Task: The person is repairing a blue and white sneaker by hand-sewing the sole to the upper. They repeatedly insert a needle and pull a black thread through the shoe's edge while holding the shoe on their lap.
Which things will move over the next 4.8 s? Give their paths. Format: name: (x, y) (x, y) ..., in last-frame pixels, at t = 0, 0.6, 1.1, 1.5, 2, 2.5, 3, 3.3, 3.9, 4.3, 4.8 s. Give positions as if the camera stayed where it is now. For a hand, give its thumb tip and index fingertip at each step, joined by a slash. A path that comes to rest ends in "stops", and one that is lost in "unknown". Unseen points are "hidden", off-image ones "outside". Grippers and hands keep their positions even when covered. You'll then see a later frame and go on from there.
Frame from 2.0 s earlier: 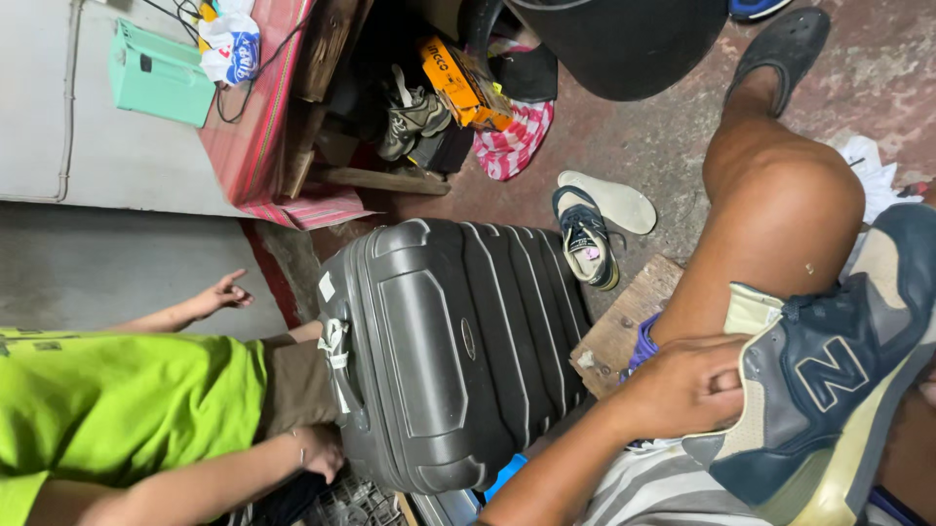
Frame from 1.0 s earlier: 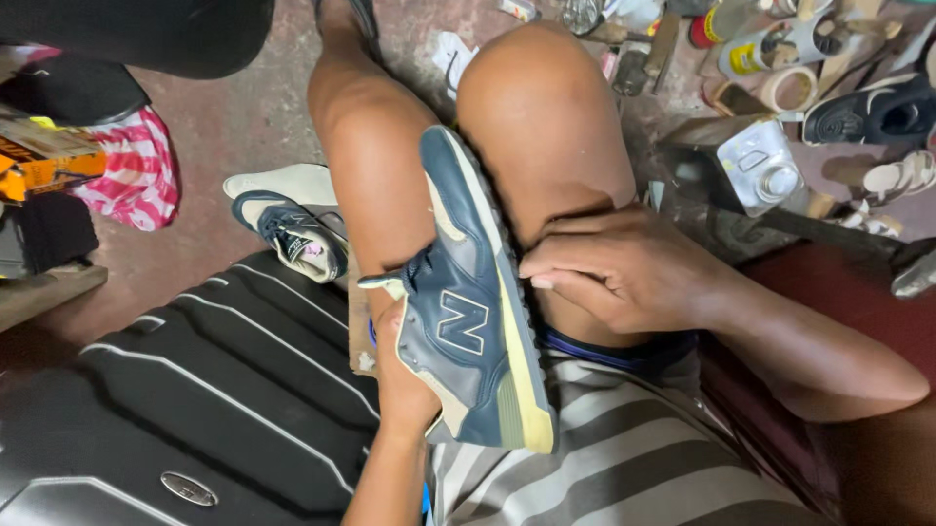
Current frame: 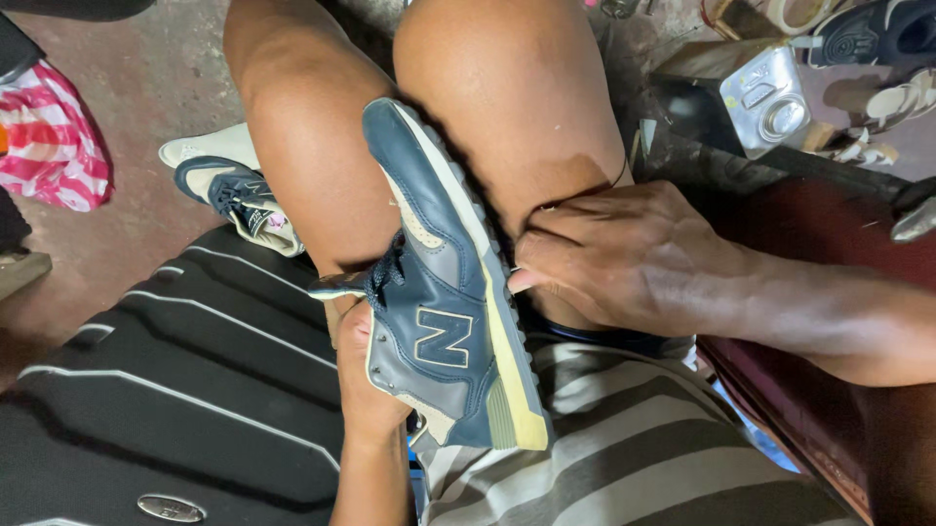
blue and white sneaker: (443, 292) (440, 293) (474, 281) (499, 247) (450, 249) (454, 283) (462, 285) (450, 298) (432, 289) (430, 285) (423, 285)
wooden-handled sewing awl: (515, 272) (540, 249) (648, 251) (623, 271) (587, 300) (580, 284) (576, 273) (598, 266) (540, 269) (536, 261) (573, 267)
black thread: (620, 172) (526, 265) (596, 267) outside (821, 237) (575, 248) (584, 241) (657, 268) (617, 190) (599, 179) (569, 214)
left hand: (441, 332)/(431, 298) (414, 315)/(417, 286) (538, 356)/(499, 320) (520, 312)/(507, 278) (559, 349)/(516, 233) (547, 348)/(445, 227) (561, 326)/(453, 202) (380, 358)/(362, 348) (428, 343)/(419, 332) (332, 354)/(330, 366) (436, 341)/(416, 314)
right hand: (522, 288)/(542, 263) (551, 251)/(629, 222) (608, 293)/(680, 251) (595, 386)/(586, 288) (571, 345)/(568, 314) (798, 59)/(809, 46) (613, 266)/(577, 242) (598, 274)/(550, 231) (472, 334)/(483, 217) (471, 327)/(482, 209) (544, 340)/(522, 201)

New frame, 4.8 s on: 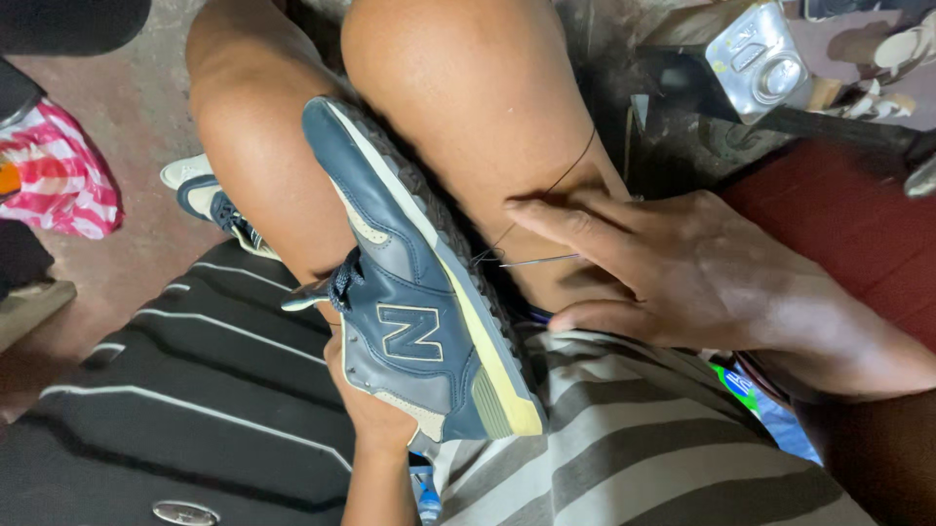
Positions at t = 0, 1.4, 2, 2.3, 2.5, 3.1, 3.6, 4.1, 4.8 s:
blue and white sneaker: (417, 285) (386, 279) (389, 324) (377, 340) (371, 344) (375, 332) (418, 284) (382, 267) (390, 282)
wooden-handled sewing awl: (563, 257) hidden (572, 170) (519, 223) (483, 260) (365, 380) (477, 255) (412, 237) (429, 267)
black thread: (534, 205) (353, 200) (431, 344) stops
left hand: (433, 342)/(411, 315) (359, 394)/(382, 327) (319, 422)/(343, 327) (288, 429)/(331, 344) (284, 437)/(323, 339) (320, 424)/(352, 329) (445, 372)/(427, 317) (425, 356)/(404, 307) (427, 383)/(413, 348)
right hand: (537, 336)/(505, 191) (389, 315)/(423, 308) (605, 182)/(592, 136) (727, 66)/outside (628, 203)/(604, 166) (429, 383)/(362, 371) (504, 262)/(478, 247) (437, 242)/(429, 236) (474, 266)/(437, 261)

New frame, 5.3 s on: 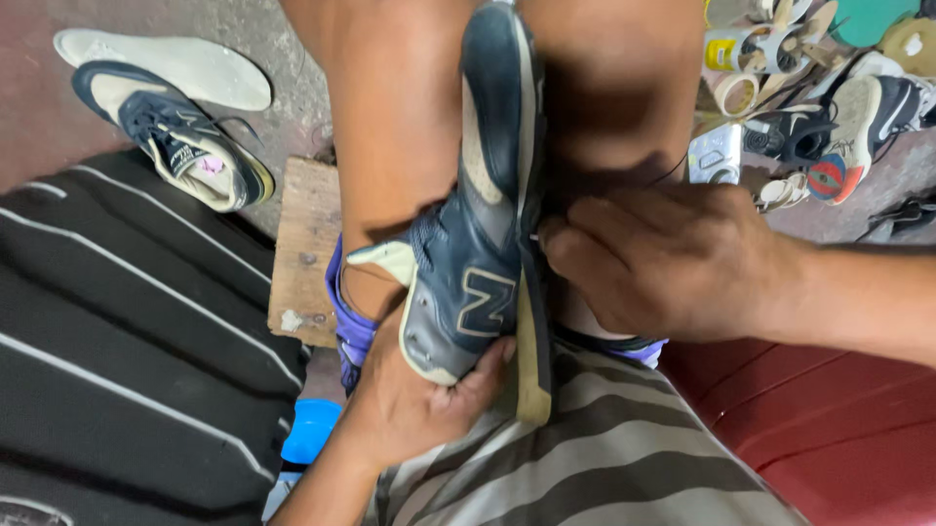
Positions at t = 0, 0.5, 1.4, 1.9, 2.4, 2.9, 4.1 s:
blue and white sneaker: (486, 241) (537, 261) (554, 244) (504, 272) (513, 252) (521, 256) (491, 275)
wooden-handled sewing awl: (537, 237) (667, 266) (676, 260) (621, 279) hidden hidden (637, 246)
black thread: (665, 175) (375, 284) (411, 297) hidden hidden hidden (573, 248)
left hand: (503, 346)/(500, 314) (426, 387)/(433, 386) (387, 394)/(406, 380) (510, 315)/(515, 291) (496, 262)/(502, 249) (510, 271)/(514, 259) (489, 303)/(486, 275)
right hand: (575, 237)/(579, 244) (620, 262)/(622, 262) (655, 258)/(644, 251) (628, 284)/(611, 272) (549, 278)/(541, 265) (602, 253)/(600, 236) (627, 274)/(703, 244)

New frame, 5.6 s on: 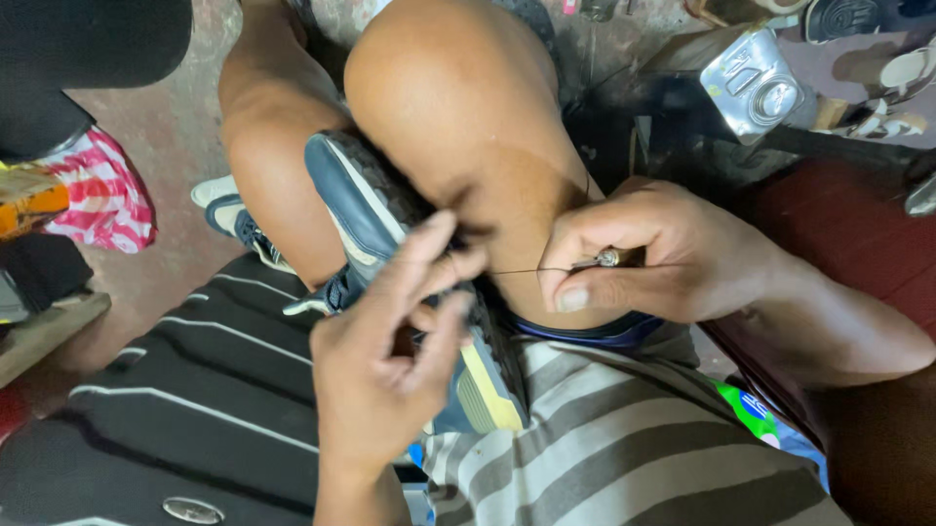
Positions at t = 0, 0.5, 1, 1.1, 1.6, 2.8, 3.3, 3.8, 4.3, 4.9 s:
blue and white sneaker: (395, 263) (402, 268) (386, 271) (393, 268) (394, 291) (380, 285) (409, 289) (405, 289) (402, 287) (371, 280)
wooden-handled sewing awl: (611, 257) (591, 58) (569, 124) (564, 138) (537, 220) (483, 256) (506, 261) (464, 245) (496, 225) (530, 183)
black thread: (526, 270) (496, 189) (495, 215) (497, 210) (433, 219) (500, 176) (501, 179) (523, 142) (453, 125) (376, 153)
left hand: (464, 304)/(425, 219) (497, 313)/(378, 211) (476, 310)/(355, 208) (476, 305)/(355, 203) (316, 351)/(309, 351) (336, 374)/(339, 407) (417, 360)/(402, 326) (416, 321)/(400, 296) (419, 334)/(401, 288) (330, 363)/(373, 307)
right hand: (549, 301)/(547, 292) (633, 62)/(646, 68) (754, 81)/(750, 47) (711, 119)/(696, 77) (523, 243)/(482, 195) (428, 302)/(428, 210) (485, 322)/(469, 184) (481, 287)/(487, 242) (434, 267)/(457, 267) (360, 290)/(394, 276)

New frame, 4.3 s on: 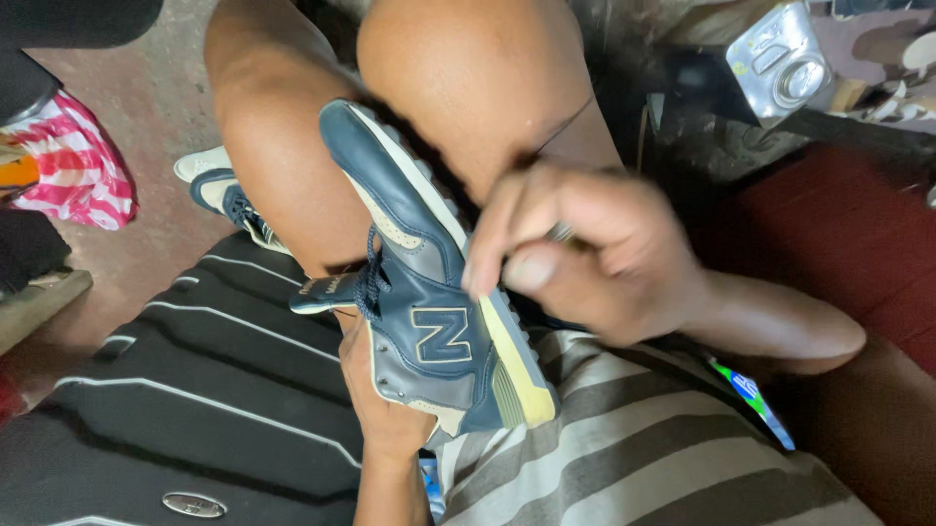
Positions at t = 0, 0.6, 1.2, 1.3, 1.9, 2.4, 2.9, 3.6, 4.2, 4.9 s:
blue and white sneaker: (427, 285) (400, 281) (400, 315) (403, 327) (412, 340) (412, 332) (423, 310) (407, 304) (407, 303) (481, 286)
wooden-handled sewing awl: (560, 232) (593, 182) (620, 140) (584, 207) (409, 395) (422, 368) (467, 284) (454, 270) (523, 254) (603, 235)
black thread: (563, 129) (455, 159) (519, 283) stops
left hand: (446, 336)/(424, 284) (353, 369)/(394, 305) (354, 411)/(366, 321) (351, 416)/(366, 323) (348, 415)/(374, 327) (360, 422)/(386, 343) (436, 389)/(428, 341) (434, 381)/(425, 346) (443, 367)/(434, 347) (341, 387)/(295, 356)
right hand: (490, 280)/(511, 278) (390, 295)/(429, 281) (647, 174)/(621, 158) (616, 229)/(594, 214) (474, 390)/(411, 388) (495, 370)/(435, 353) (510, 280)/(472, 271) (499, 272)/(464, 261) (444, 263)/(459, 261) (558, 231)/(568, 229)

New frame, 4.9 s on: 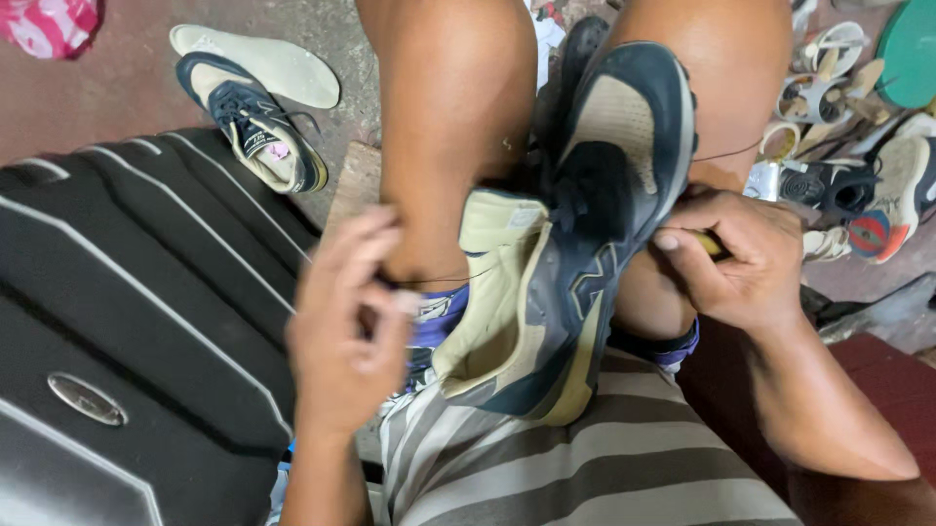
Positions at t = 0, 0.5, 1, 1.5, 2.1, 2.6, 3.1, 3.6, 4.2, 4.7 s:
blue and white sneaker: (578, 248) (586, 256) (559, 281) (530, 274) (519, 254) (496, 241) (489, 237) (481, 244) (505, 248) (674, 210)
wooden-handled sewing awl: (702, 241) (707, 253) (691, 266) (733, 322) (666, 284) hidden hidden hidden hidden hidden
black thread: (453, 278) (473, 297) (767, 203) (711, 177) (683, 163) (653, 153) (631, 150) (630, 155) (688, 164) (682, 204)
left hand: (404, 295)/(381, 241) (447, 310)/(437, 282) (426, 361)/(434, 357) (531, 296)/(546, 269) (513, 266)/(526, 241) (511, 236)/(520, 213) (493, 269)/(497, 248) (491, 268)/(493, 248) (472, 285)/(473, 261) (717, 316)/(708, 280)
right hand: (659, 227)/(670, 228) (665, 241)/(679, 244) (670, 267)/(664, 255) (695, 330)/(683, 317) (682, 296)/(674, 281) (695, 282)/(692, 270) (678, 264)/(680, 251) (680, 274)/(687, 244) (680, 218)/(742, 205) (706, 253)/(762, 242)

